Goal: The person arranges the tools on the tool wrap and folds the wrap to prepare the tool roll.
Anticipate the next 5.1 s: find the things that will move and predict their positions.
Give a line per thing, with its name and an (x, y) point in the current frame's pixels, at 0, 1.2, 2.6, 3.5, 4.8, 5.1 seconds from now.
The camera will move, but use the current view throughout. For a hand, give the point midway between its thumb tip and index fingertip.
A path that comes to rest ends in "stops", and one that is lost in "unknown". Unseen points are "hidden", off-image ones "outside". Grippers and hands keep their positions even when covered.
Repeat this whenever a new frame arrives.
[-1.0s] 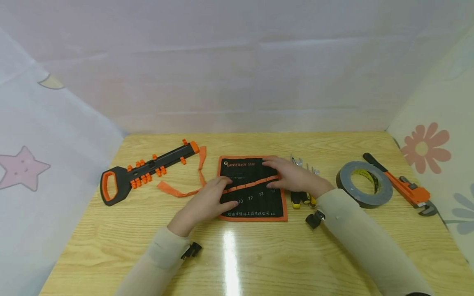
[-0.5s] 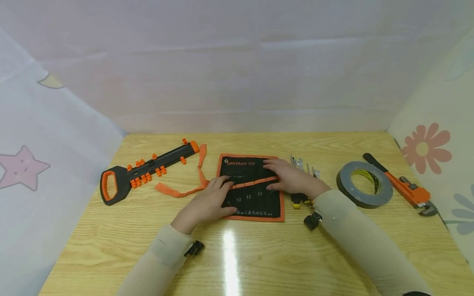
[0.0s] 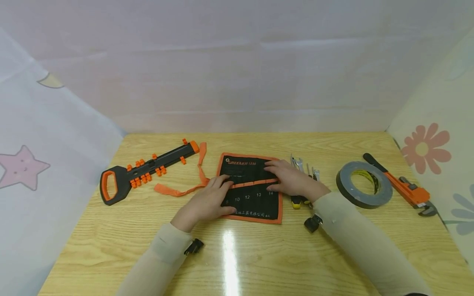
left hand: (229, 195) (230, 187) (227, 200) (223, 191) (223, 180) (224, 181)
right hand: (259, 178) (263, 189) (258, 181) (264, 187) (266, 194) (262, 185)

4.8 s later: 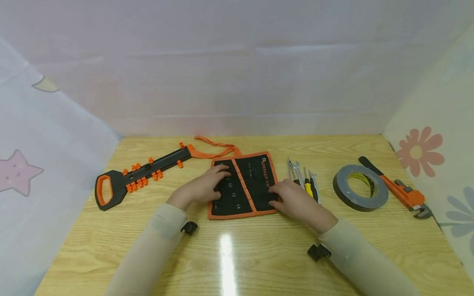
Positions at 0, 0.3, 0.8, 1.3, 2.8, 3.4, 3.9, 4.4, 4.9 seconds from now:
black screwdriver with yellow end cap: (290, 178) (290, 178) (290, 178) (290, 178) (290, 178) (289, 186) (284, 187) stops
left hand: (220, 183) (222, 185) (223, 196) stops
right hand: (263, 198) (259, 188) (255, 186) unknown

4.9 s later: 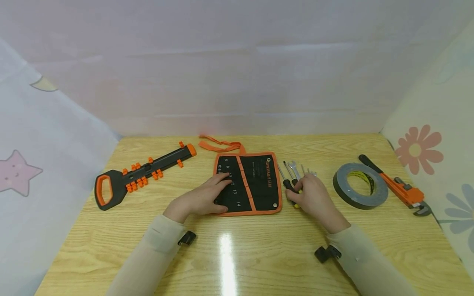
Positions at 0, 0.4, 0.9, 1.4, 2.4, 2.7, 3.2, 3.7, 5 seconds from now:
black screwdriver with yellow end cap: (287, 183) (295, 181) (295, 177) (292, 183) (291, 198) (289, 198) (280, 199) (273, 199) (263, 201)
right hand: (285, 193) (295, 190) (299, 185) (298, 187) (296, 197) (295, 197) (288, 197) (280, 198) (271, 202)

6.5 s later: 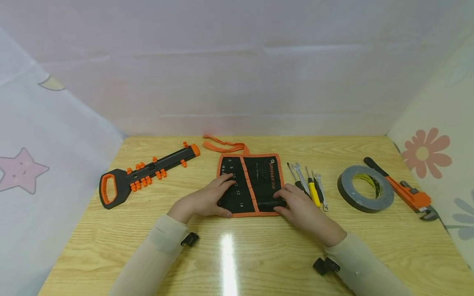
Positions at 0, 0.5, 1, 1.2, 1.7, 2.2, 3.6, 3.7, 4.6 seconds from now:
right hand: (268, 204) (265, 204) (262, 205) (261, 205) (259, 205) (259, 205) (286, 195) (288, 195) (296, 194)

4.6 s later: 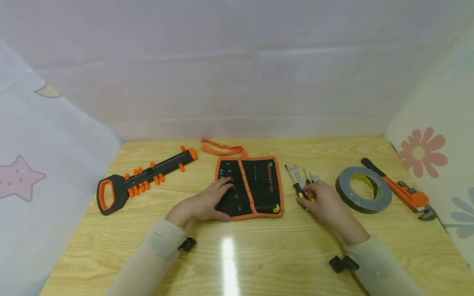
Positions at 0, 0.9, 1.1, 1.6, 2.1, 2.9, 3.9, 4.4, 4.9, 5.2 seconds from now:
black screwdriver with yellow grip patches: (297, 187) (295, 187) (296, 187) (298, 186) (296, 185) (289, 189) (278, 193) (274, 193) (268, 193) (264, 194)
right hand: (294, 196) (294, 198) (296, 197) (299, 196) (299, 194) (295, 190) (283, 190) (279, 191) (273, 192) (270, 193)

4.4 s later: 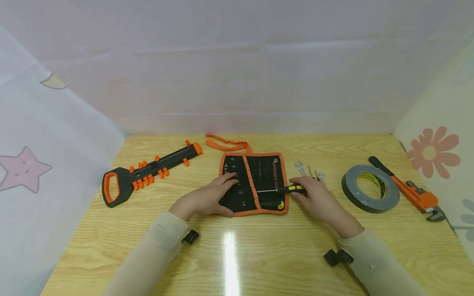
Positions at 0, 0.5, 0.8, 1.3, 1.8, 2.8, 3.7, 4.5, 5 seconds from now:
black screwdriver with yellow grip patches: (279, 190) (273, 190) (269, 191) (264, 191) (260, 191) stops
right hand: (284, 188) (278, 189) (275, 191) (269, 190) (266, 191) stops

